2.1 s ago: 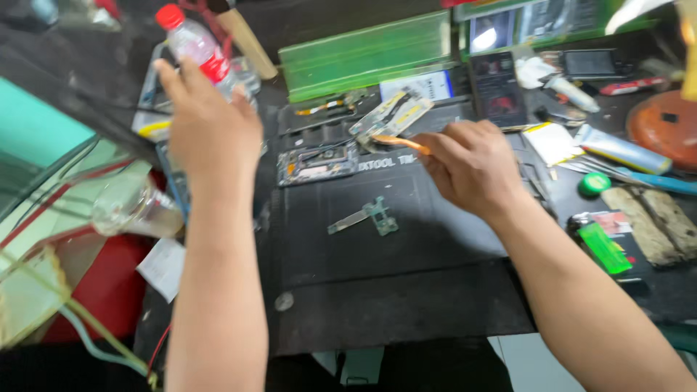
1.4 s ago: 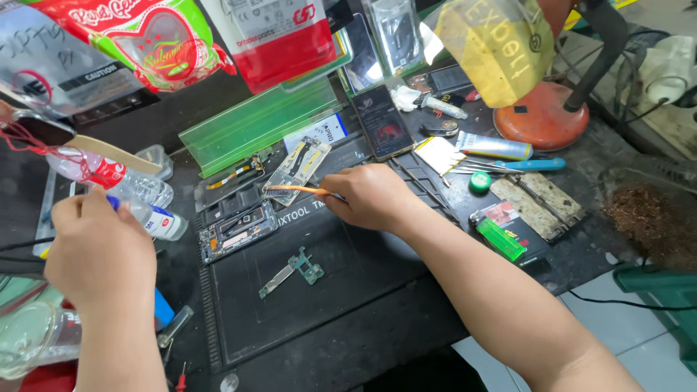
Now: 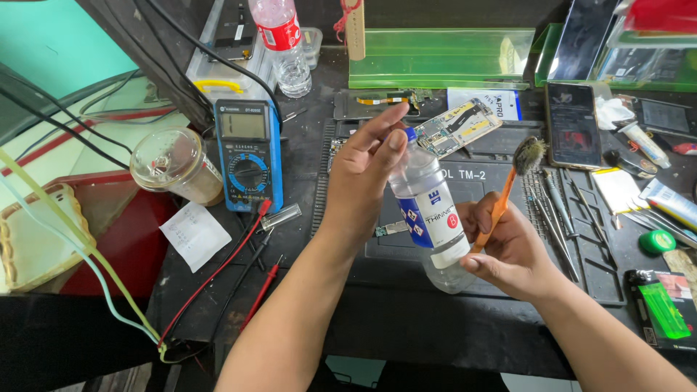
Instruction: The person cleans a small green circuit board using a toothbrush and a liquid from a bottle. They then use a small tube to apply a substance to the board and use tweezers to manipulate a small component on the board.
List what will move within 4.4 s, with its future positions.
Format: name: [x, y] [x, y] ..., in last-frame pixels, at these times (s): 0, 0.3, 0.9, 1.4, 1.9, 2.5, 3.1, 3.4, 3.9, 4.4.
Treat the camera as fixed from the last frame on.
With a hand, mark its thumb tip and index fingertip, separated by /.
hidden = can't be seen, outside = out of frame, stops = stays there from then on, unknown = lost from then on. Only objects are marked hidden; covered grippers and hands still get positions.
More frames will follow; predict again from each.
orange toothbrush: [504, 198] [497, 188] [491, 190] [485, 187] [491, 204] [545, 168] [533, 168] [530, 154] [557, 141] [479, 177]
clear thinner bottle with blue and white label: [431, 216] [429, 214] [431, 214] [430, 199] [438, 194] [494, 162] [494, 165] [444, 155] [431, 153] [445, 185]
blue bottle cap: [408, 135] [405, 137] [405, 139] [401, 138] [388, 155] hidden hidden hidden hidden hidden
left hand: [401, 137]/[405, 107] [393, 132]/[415, 117] [391, 139]/[400, 114] [410, 144]/[387, 113] [417, 150]/[388, 150] [375, 194]/[359, 193] [475, 202]/[441, 140] [457, 195]/[413, 139] [415, 177]/[418, 132] [439, 208]/[435, 156]
right hand: [460, 263]/[485, 231] [455, 259]/[478, 225] [450, 252]/[481, 228] [440, 244]/[481, 225] [453, 239]/[491, 222] [477, 209]/[518, 196] [458, 212]/[504, 197] [527, 182]/[511, 190] [610, 140]/[580, 136] [524, 176]/[513, 178]

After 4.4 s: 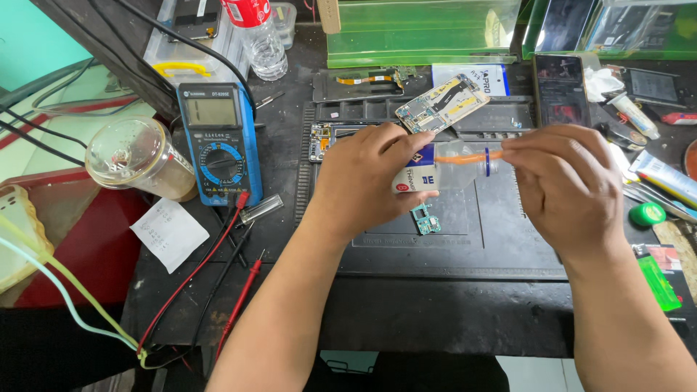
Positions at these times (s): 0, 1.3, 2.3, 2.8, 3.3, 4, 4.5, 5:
orange toothbrush: [474, 158] [501, 136] [355, 155] [610, 114] [541, 149] [522, 95] [424, 103] [233, 11]
clear thinner bottle with blue and white label: [438, 169] [434, 147] [269, 71] [433, 161] [431, 170] [470, 179] [365, 141] [275, 93]
blue bottle cap: hidden hidden [356, 190] [496, 140] [477, 156] [506, 165] [419, 123] [268, 46]
left hand: [432, 193]/[426, 138] [404, 174]/[404, 124] [288, 83]/[229, 56] [432, 189]/[420, 140] [428, 197]/[421, 148] [438, 204]/[449, 160] [308, 321]/[273, 280] [322, 341]/[281, 292]
right hand: [521, 155]/[510, 158] [568, 126]/[543, 124] [352, 202]/[362, 186] [500, 159]/[549, 157] [486, 176]/[531, 178] [514, 139]/[517, 159] [389, 131]/[437, 123] [243, 65]/[279, 50]

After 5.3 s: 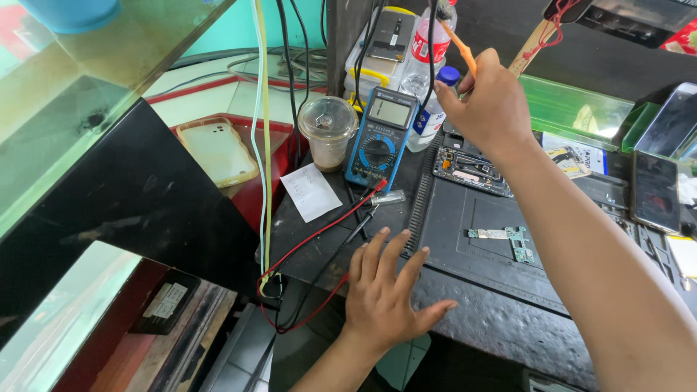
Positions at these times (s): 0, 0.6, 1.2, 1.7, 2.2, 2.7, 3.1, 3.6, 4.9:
orange toothbrush: [462, 48] [391, 143] [405, 111] [409, 116] [409, 117] [440, 110] [585, 193] [563, 233] [569, 204]
small green circuit board: [506, 238] [506, 238] [506, 238] [506, 238] [506, 238] [506, 238] [520, 237] [516, 236] [529, 221]
left hand: [456, 303]/[426, 252] [385, 203]/[343, 173] [389, 149]/[374, 172] [382, 156]/[372, 159] [380, 157]/[373, 158] [444, 192]/[428, 187] [523, 230]/[511, 216] [520, 236]/[512, 232] [532, 215]/[531, 226]
right hand: [440, 86]/[472, 87] [383, 163]/[387, 147] [419, 128]/[413, 98] [421, 130]/[416, 97] [422, 133]/[416, 96] [454, 127]/[453, 79] [586, 194]/[592, 182] [586, 221]/[580, 243] [584, 197]/[599, 216]

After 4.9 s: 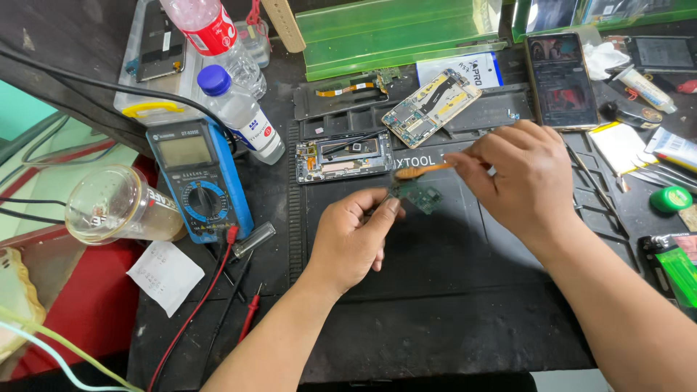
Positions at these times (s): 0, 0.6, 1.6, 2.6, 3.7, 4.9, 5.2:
orange toothbrush: [438, 168] [438, 170] [451, 175] [448, 181] [458, 162] [421, 212] [428, 212]
small green circuit board: [414, 196] [409, 195] [392, 181] [393, 183] [369, 174] [359, 171] [359, 173]
left hand: [396, 204]/[403, 216] [390, 200]/[399, 213] [376, 191]/[386, 203] [375, 191]/[386, 200] [369, 186]/[374, 184] [365, 187]/[373, 165] [366, 187]/[376, 163]
right hand: [448, 155]/[477, 167] [445, 160]/[475, 169] [462, 160]/[486, 165] [459, 167]/[487, 173] [443, 206]/[463, 180] [432, 199]/[442, 197] [435, 198]/[445, 196]

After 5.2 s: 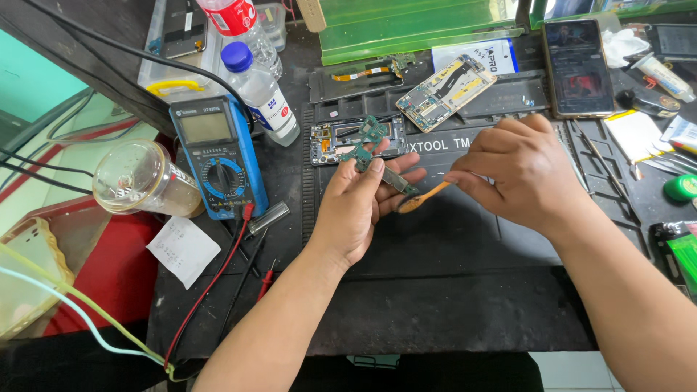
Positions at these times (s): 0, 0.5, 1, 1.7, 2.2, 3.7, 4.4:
orange toothbrush: [438, 188] [432, 181] [437, 160] [458, 141] [435, 147] [441, 180] [422, 191]
small green circuit board: [371, 149] [372, 147] [374, 148] [386, 150] [400, 175] [398, 209] [387, 198]
left hand: [378, 161]/[388, 140] [382, 164]/[392, 144] [381, 163]/[390, 144] [388, 163]/[395, 153] [403, 177]/[419, 183] [375, 160]/[437, 202] [358, 148]/[414, 185]
right hand: [446, 174]/[455, 173] [443, 168]/[453, 167] [446, 149]/[459, 151] [475, 130]/[482, 134] [453, 135]/[461, 138] [453, 176]/[472, 164] [429, 184]/[446, 173]

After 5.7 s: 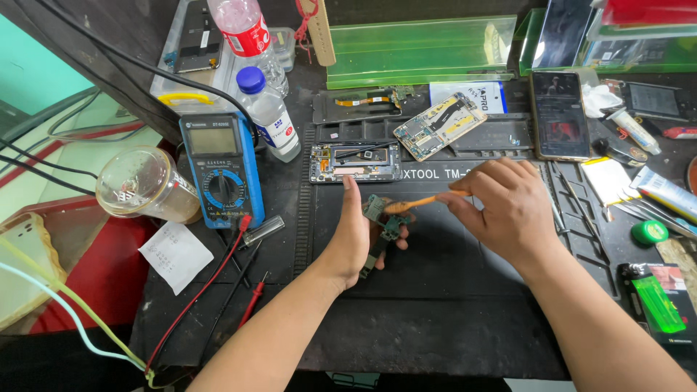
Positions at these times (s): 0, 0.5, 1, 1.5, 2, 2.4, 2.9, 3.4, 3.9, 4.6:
orange toothbrush: [427, 200] [418, 191] [419, 180] [423, 190] [419, 204] [428, 200] [429, 228] [451, 212] [462, 211] [453, 190]
small green circuit board: [382, 223] [386, 224] [385, 222] [387, 226] [379, 208] [384, 200] [362, 183] [363, 187] [371, 190] [397, 208]
left hand: [345, 178]/[413, 220] [341, 178]/[412, 221] [341, 175]/[411, 221] [344, 181]/[411, 223] [348, 185]/[392, 192] [351, 186]/[389, 179] [324, 173]/[358, 159] [326, 176]/[359, 159] [334, 177]/[370, 166] [370, 188]/[406, 187]
right hand: [441, 195]/[455, 188] [436, 183]/[452, 180] [434, 174]/[453, 178] [443, 179]/[452, 186] [440, 199]/[440, 200] [454, 201]/[452, 197] [447, 225]/[456, 224] [465, 204]/[482, 205] [472, 197]/[504, 199] [460, 183]/[484, 179]

